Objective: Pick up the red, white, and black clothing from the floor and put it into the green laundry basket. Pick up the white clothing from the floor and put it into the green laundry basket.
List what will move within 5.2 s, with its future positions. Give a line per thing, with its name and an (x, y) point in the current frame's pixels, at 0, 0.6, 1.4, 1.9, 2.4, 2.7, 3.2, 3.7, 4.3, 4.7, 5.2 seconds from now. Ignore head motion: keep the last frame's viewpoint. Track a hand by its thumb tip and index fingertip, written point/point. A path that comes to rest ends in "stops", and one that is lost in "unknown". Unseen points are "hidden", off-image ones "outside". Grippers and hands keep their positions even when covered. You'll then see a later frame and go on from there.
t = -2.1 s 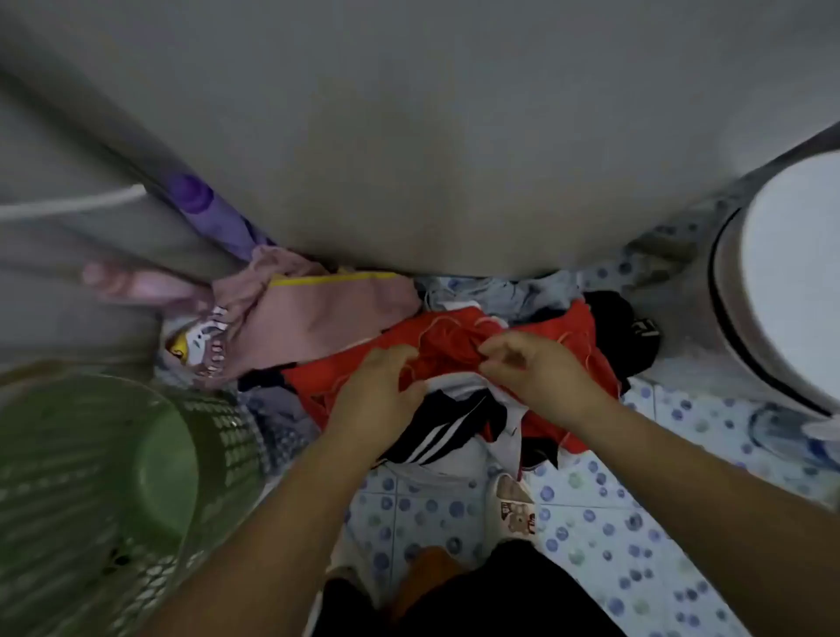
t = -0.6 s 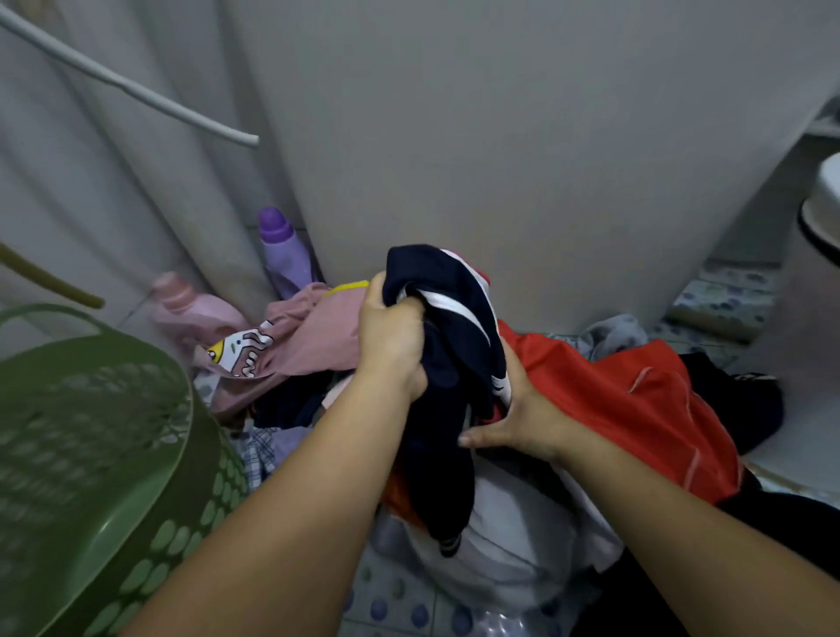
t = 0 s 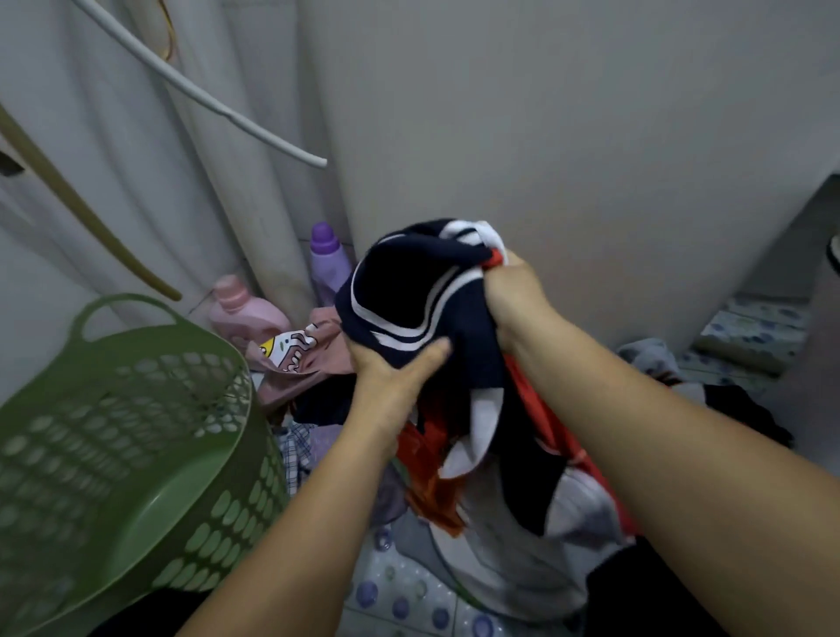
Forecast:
red, white and navy jacket: (466, 368) (467, 387) (109, 283) (72, 470) (166, 468) (158, 470) (148, 470) (145, 516) stops
white garment: (512, 558) (512, 558) (512, 558) (512, 558) (512, 558) (512, 558) (512, 558) (512, 558) (512, 558) (508, 518) (456, 402)
left hand: (453, 345)/(375, 315) (415, 338)/(400, 335) (90, 285)/(134, 267) outside/(43, 415) (153, 432)/(155, 424) (251, 436)/(231, 400) (150, 431)/(134, 423) (295, 373)/(272, 339) (466, 502)/(462, 458) (512, 544)/(462, 455) (429, 426)/(441, 413)
right hand: (464, 253)/(448, 253) (507, 475)/(520, 360) (274, 226)/(278, 202) (175, 408)/(174, 360) (278, 433)/(270, 380) (272, 409)/(285, 396) (216, 360)/(196, 369) (384, 403)/(375, 398) (504, 510)/(515, 475) (487, 445)/(501, 456) (488, 330)/(497, 342)

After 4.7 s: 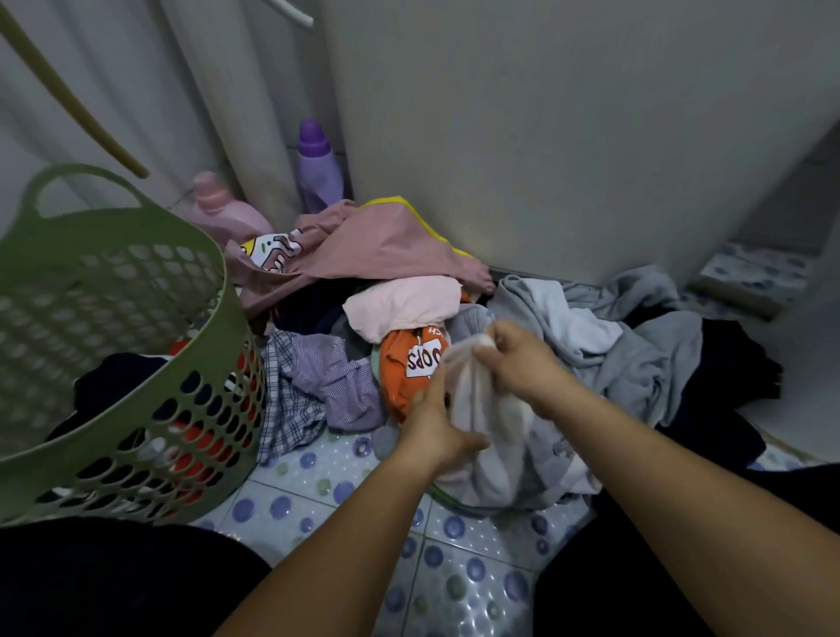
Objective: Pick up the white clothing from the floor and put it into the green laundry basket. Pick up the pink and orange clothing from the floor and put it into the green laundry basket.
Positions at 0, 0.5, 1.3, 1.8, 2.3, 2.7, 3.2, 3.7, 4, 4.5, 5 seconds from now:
white garment: (488, 420) (444, 292) (272, 266) (103, 391) stops
light pink garment: (402, 305) (402, 305) (402, 305) (402, 305) (402, 305) (402, 305) (372, 280) (359, 262) (292, 285) (309, 278) (217, 213)
orange printed shirt: (412, 365) (412, 365) (412, 365) (412, 365) (412, 365) (412, 365) (412, 365) (412, 365) (415, 375) (396, 335) (304, 237)
left hand: (490, 441)/(447, 359) (413, 318)/(427, 306) (175, 240)/(206, 224) outside (305, 303)/(292, 286) (333, 309)/(323, 297) (397, 331)/(341, 283) (343, 277)/(335, 266) (259, 270)/(259, 276) (304, 289)/(296, 265) (306, 247)/(235, 207)
right hand: (473, 345)/(486, 353) (484, 198)/(493, 206) (317, 220)/(294, 220) (155, 266)/(132, 232) (396, 362)/(379, 330) (403, 321)/(400, 291) (388, 253)/(383, 268) (387, 206)/(378, 210) (406, 340)/(440, 311) (384, 286)/(376, 280) (247, 150)/(231, 167)

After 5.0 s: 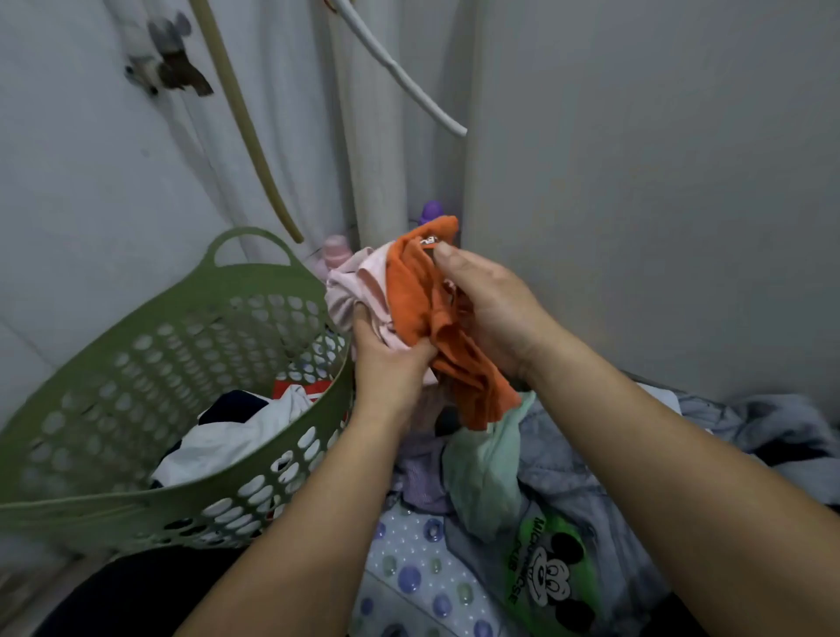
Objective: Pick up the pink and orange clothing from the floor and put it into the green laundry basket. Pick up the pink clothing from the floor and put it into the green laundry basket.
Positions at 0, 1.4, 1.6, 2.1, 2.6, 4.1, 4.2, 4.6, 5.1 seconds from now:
light pink garment: (367, 289) (210, 442) stops
orange printed shirt: (440, 322) (251, 399) stops
pink jacket with yellow trim: (466, 324) (466, 324) (466, 324) (453, 285) (452, 260) (229, 309) (231, 312) (242, 327) (211, 308)
left hand: (447, 337)/(388, 289) (320, 291)/(325, 285) (387, 286)/(380, 277) (435, 326)/(412, 292) (474, 331)/(417, 260) unknown
right hand: (427, 253)/(405, 262) (430, 327)/(434, 309) (454, 352)/(464, 312) (467, 304)/(461, 306) (468, 249)/(459, 243) (323, 401)/(323, 299) (334, 386)/(334, 298) (361, 349)/(347, 309) (215, 294)/(200, 263)

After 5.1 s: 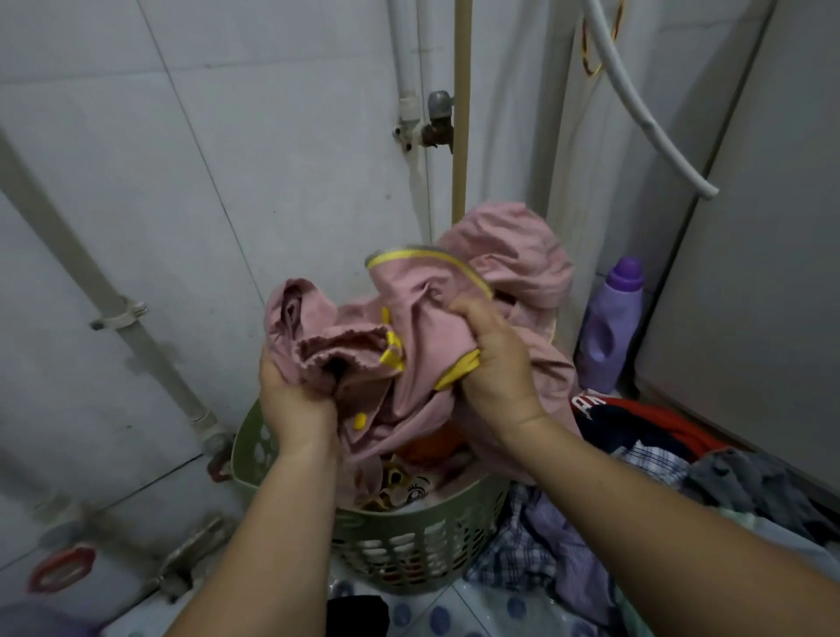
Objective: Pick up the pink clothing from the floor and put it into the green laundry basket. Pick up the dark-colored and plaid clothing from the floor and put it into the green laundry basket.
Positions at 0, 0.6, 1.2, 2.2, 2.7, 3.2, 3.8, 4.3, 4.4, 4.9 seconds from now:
pink jacket with yellow trim: (420, 341) (445, 405) (427, 420) (389, 385) (390, 430) (360, 436) stops
navy and plaid garment: (637, 449) (637, 449) (637, 449) (637, 449) (637, 449) (637, 449) (637, 449) (627, 451) (620, 458) (657, 434)
left hand: (302, 359)/(295, 333) (425, 399)/(395, 341) (481, 387)/(470, 339) (368, 335)/(357, 304) (436, 472)/(451, 426) (585, 435)/(594, 388) (616, 431)/(609, 389) (621, 470)/(621, 431) (631, 478)/(631, 457) (658, 409)/(661, 395)
right hand: (445, 337)/(435, 305) (534, 354)/(532, 322) (534, 399)/(530, 366) (393, 302)/(398, 303) (483, 403)/(492, 400) (625, 423)/(617, 413) (683, 448)/(678, 424) (678, 439)/(661, 412) (670, 461)/(645, 419) (668, 476)/(662, 386)

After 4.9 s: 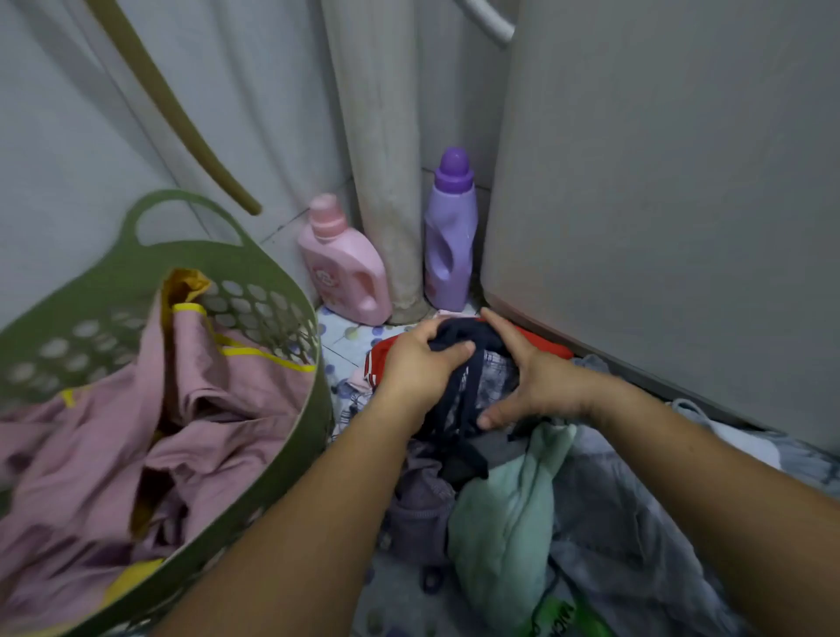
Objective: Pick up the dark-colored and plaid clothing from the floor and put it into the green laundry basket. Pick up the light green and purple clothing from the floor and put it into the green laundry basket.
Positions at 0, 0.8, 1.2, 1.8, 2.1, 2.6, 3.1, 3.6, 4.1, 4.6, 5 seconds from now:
navy and plaid garment: (466, 381) (302, 295) (78, 285) (99, 413) (99, 438) stops
light green garment: (509, 525) (509, 525) (509, 525) (509, 525) (509, 525) (509, 525) (497, 520) (439, 415) (409, 480) (396, 473) (369, 405)
purple striped garment: (420, 506) (420, 506) (420, 506) (420, 506) (420, 506) (420, 506) (420, 506) (420, 506) (451, 531) (443, 523) (451, 423)
left hand: (470, 347)/(471, 330) (67, 32)/(189, 94) outside outside outside (364, 439)/(363, 378) (458, 562)/(449, 468) (462, 456)/(417, 394) (405, 489)/(362, 463) (391, 473)/(361, 462) (393, 411)/(345, 393)
right hand: (482, 425)/(482, 312) (397, 393)/(398, 372) (253, 176)/(225, 123) (224, 369)/(241, 351) (228, 339)/(223, 290) (453, 460)/(451, 422) (504, 514)/(487, 486) (467, 384)/(448, 386) (454, 552)/(473, 522) (460, 501)/(453, 510) (469, 381)/(462, 378)

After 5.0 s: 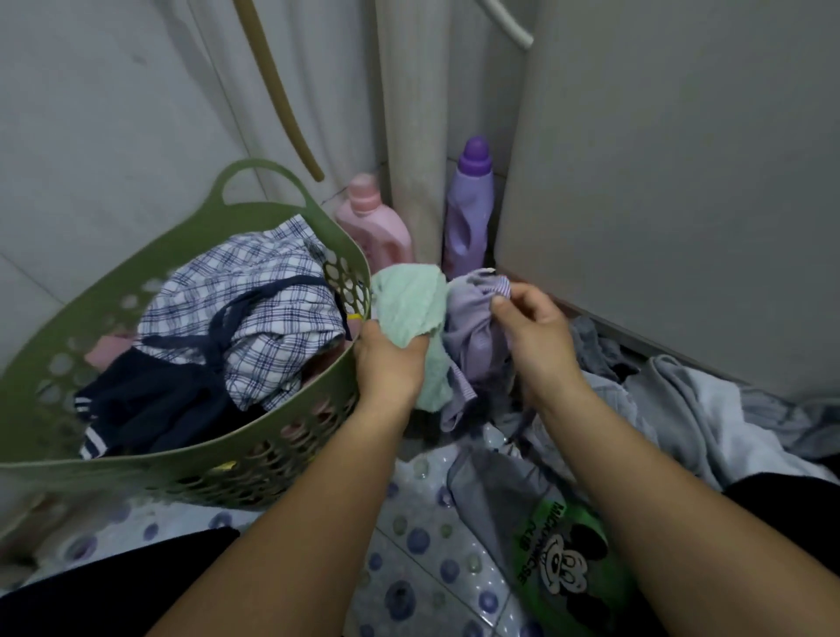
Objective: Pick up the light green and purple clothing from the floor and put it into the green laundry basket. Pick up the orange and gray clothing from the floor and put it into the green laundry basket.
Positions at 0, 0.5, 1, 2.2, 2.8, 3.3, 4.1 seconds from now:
light green garment: (413, 322) (272, 87) (133, 294) (241, 361) (224, 362) stops
purple striped garment: (475, 335) (376, 151) (252, 307) (299, 400) (287, 383) stops
pale orange garment: (456, 347) (456, 347) (456, 347) (456, 347) hidden hidden (445, 368)
left hand: (432, 323)/(392, 318) (338, 106)/(275, 32) (75, 261)/(30, 243) (244, 429)/(281, 381) (280, 306)/(277, 309) (475, 287)/(487, 252) (445, 368)/(430, 343)
right hand: (491, 299)/(487, 292) (395, 58)/(387, 38) (309, 259)/(314, 255) (278, 398)/(282, 373) (286, 329)/(288, 311) (485, 319)/(475, 305) (473, 380)/(461, 366)

